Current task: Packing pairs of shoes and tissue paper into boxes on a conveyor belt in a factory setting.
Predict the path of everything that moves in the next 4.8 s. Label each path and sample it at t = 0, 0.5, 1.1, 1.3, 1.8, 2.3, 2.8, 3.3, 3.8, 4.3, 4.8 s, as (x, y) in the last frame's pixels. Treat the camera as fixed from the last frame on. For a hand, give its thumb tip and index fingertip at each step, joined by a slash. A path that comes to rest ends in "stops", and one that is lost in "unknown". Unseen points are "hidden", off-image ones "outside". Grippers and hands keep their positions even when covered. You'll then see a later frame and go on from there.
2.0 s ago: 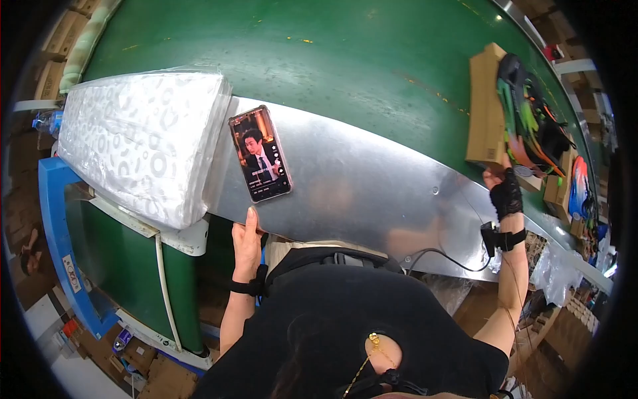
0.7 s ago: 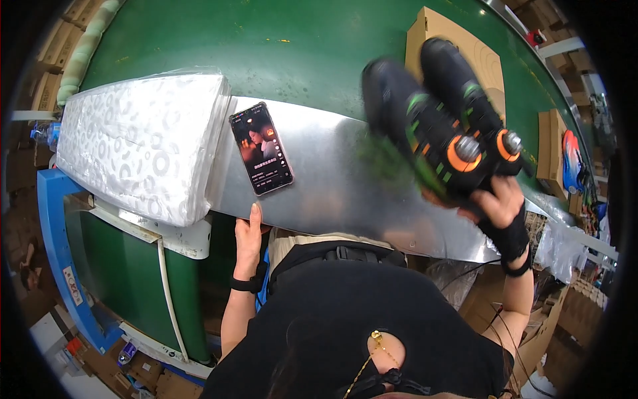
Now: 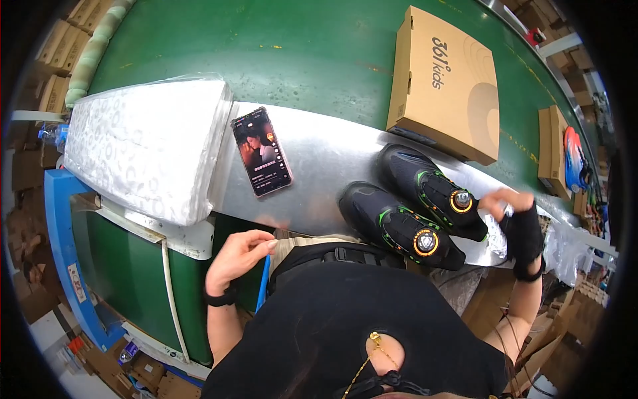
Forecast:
brown 361° kids shoebox: (446, 85) (447, 85) (472, 82) (465, 79) (481, 74) (445, 71) (457, 97) stops
white patterned tissue sheet: (145, 148) (145, 148) (145, 148) (145, 148) (145, 148) (145, 148) (145, 148) (145, 148) (145, 148) (141, 150) (207, 16)
left hand: (273, 244)/(274, 240) (301, 41)/(296, 26) (464, 130)/(442, 86) (456, 138)/(434, 89) (487, 165)/(486, 106) (452, 139)/(463, 93) (398, 137)/(382, 125) (280, 105)/(280, 88) (177, 166)/(151, 149) (142, 153)/(144, 157) (134, 7)/outside
right hand: (485, 207)/(489, 204) (443, 142)/(449, 107) (475, 147)/(496, 123) (472, 147)/(496, 118) (484, 146)/(501, 128) (471, 142)/(492, 112) (527, 186)/(520, 185) (499, 230)/(504, 228) (516, 223)/(518, 222) (476, 145)/(486, 111) (437, 150)/(431, 103)

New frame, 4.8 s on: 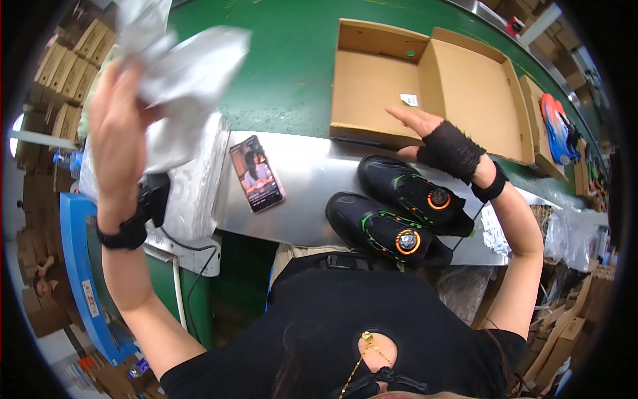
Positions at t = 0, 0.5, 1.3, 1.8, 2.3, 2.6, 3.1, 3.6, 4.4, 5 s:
brown 361° kids shoebox: (419, 90) (419, 90) (418, 129) (408, 85) (408, 85) (408, 85) (408, 85) (408, 85) (409, 84) (423, 69)
black and green sneaker: (387, 230) (387, 230) (385, 231) (368, 192) (377, 88) (353, 109) hidden hidden hidden hidden
black and green sneaker: (415, 196) (415, 196) (415, 196) (415, 196) (415, 196) (415, 196) (415, 196) (415, 196) (334, 64) (379, 79)
white patterned tissue sheet: (174, 85) (373, 54) (442, 93) (407, 72) (412, 66) (431, 63) (425, 74) (429, 84) stops
left hand: (134, 70)/(148, 55) (424, 64)/(410, 25) (321, 89)/(326, 97) (291, 100)/(299, 104) (265, 72)/(277, 74) (358, 50)/(357, 45) (377, 106)/(368, 90) (410, 210)/(448, 170) (321, 33)/(333, 40) (376, 60)/(370, 81)
right hand: (405, 152)/(391, 110) (514, 73)/(519, 71) (421, 279)/(431, 258) (417, 231)/(431, 226) (394, 73)/(393, 85) (357, 112)/(359, 107) (472, 198)/(477, 184) (510, 210)/(512, 202) (452, 132)/(441, 127) (454, 114)/(474, 93)

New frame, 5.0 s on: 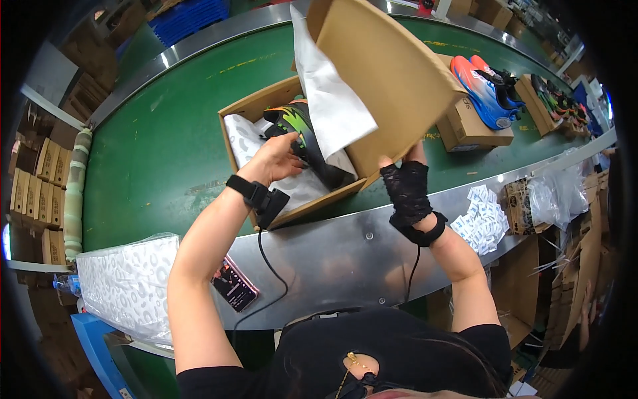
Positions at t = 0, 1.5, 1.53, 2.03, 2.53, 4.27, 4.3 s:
brown 361° kids shoebox: (334, 130) (343, 158) (342, 156) (354, 176) (334, 171) hidden hidden
brown 361° kids shoebox: (474, 120) (474, 120) (474, 120) (474, 120) (458, 111) (341, 166) (341, 166)
orange and blue sneaker: (481, 94) (481, 94) (481, 94) (481, 94) (481, 94) (333, 310) (334, 310)
orange and blue sneaker: (496, 82) (496, 82) (496, 82) (496, 82) (496, 82) (323, 269) (322, 270)
left hand: (295, 129)/(300, 148) (279, 141)/(296, 147) (280, 145)/(296, 150) (295, 198)/(302, 193) (274, 175)/(294, 170) (182, 195)/(189, 183) (200, 180)/(206, 171)
right hand: (383, 160)/(398, 126) (371, 184)/(366, 165) (368, 191)/(360, 172) (342, 253)/(338, 239) (456, 138)/(451, 141) (396, 272)/(387, 263) (390, 279)/(383, 271)

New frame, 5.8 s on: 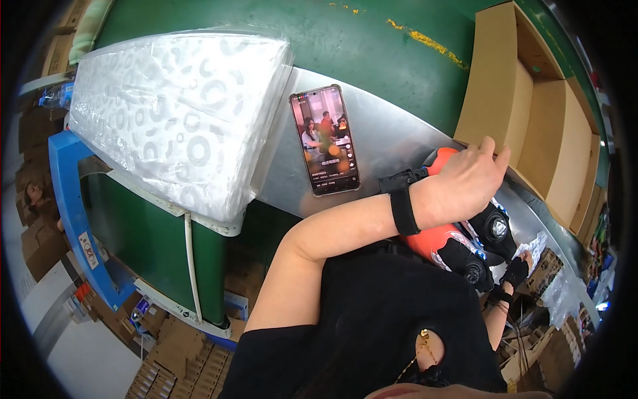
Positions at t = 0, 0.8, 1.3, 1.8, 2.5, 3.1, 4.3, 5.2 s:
brown 361° kids shoebox: (528, 120) (519, 111) (535, 124) (537, 126) (567, 175) (567, 175) (517, 149) (518, 104)
orange and blue sneaker: (451, 251) (451, 251) (451, 251) (451, 251) (451, 251) (451, 251) (450, 253) (552, 123)
white patterned tissue sheet: (179, 120) (179, 120) (179, 120) (179, 120) hidden (569, 143) (554, 138) (538, 103)
small white desiccant packet: hidden hidden (519, 110) (511, 94) (511, 94) hidden hidden hidden
left hand: (492, 182)/(501, 152) (483, 183)/(499, 148) (383, 146)/(382, 122) (212, 121)/(172, 103) unknown
right hand: (523, 250)/(528, 250) (532, 261)/(534, 260) (544, 186)/(552, 168) (510, 170)/(506, 152) (503, 202)/(527, 154) (593, 210)/(587, 207) (449, 287)/(462, 277) (552, 120)/(544, 112)

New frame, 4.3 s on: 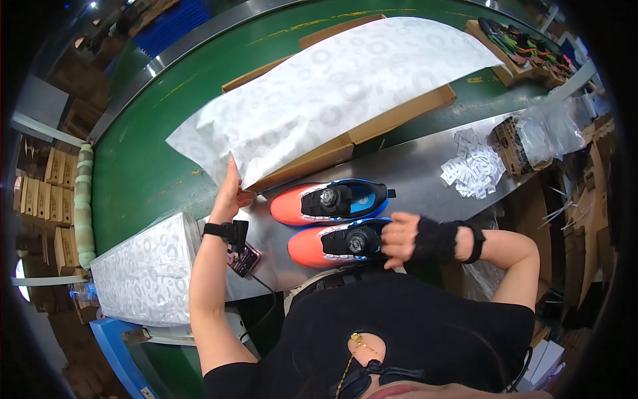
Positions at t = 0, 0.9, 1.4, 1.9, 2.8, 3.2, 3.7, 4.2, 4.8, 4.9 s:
brown 361° kids shoebox: (334, 135) (313, 110) (313, 110) (313, 110) (313, 110) (308, 95) (261, 119) (266, 127) (120, 314) hidden
orange and blue sneaker: (341, 244) (301, 101) (265, 170) hidden hidden hidden hidden hidden hidden hidden
orange and blue sneaker: (331, 201) (331, 201) (331, 201) (332, 198) (242, 113) (280, 107) hidden hidden hidden hidden
white patterned tissue sheet: (334, 95) (314, 93) (305, 82) (332, 89) (332, 89) (332, 89) hidden hidden hidden hidden
left hand: (231, 158)/(254, 182) (200, 162)/(206, 161) (262, 97)/(266, 100) (315, 160)/(301, 135) (225, 104)/(245, 103) (275, 108)/(287, 123) (222, 141)/(236, 147) (215, 145)/(237, 140) (139, 294)/(146, 279) (136, 295)/(143, 280)
right hand: (390, 266)/(392, 249) (306, 96)/(312, 95) (310, 145)/(308, 128) (384, 200)/(377, 186) (363, 179)/(362, 168) (336, 128)/(335, 125) (326, 130)/(303, 117) (330, 132)/(301, 113) (362, 44)/(357, 50) (361, 44)/(353, 50)

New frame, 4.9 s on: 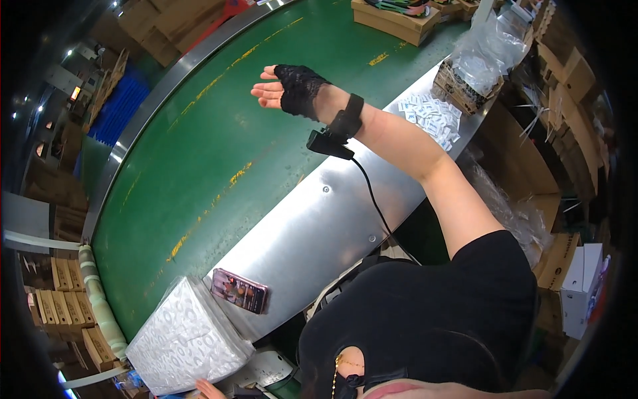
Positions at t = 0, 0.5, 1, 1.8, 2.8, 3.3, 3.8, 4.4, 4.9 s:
left hand: (172, 365)/(174, 350) (262, 175)/(302, 162) (265, 228)/(287, 171) (306, 170)/(281, 134) (297, 158)/(317, 141) (295, 148)/(295, 139) (312, 181)/(313, 167) (155, 186)/(168, 176) (380, 250)/(381, 254)
right hand: (268, 70)/(266, 78) (172, 173)/(169, 164) (211, 264)/(210, 276) (228, 177)/(215, 182) (206, 73)/(193, 89) (181, 120)/(187, 86) (169, 131)/(167, 103) (249, 271)/(240, 242) (285, 240)/(280, 242)

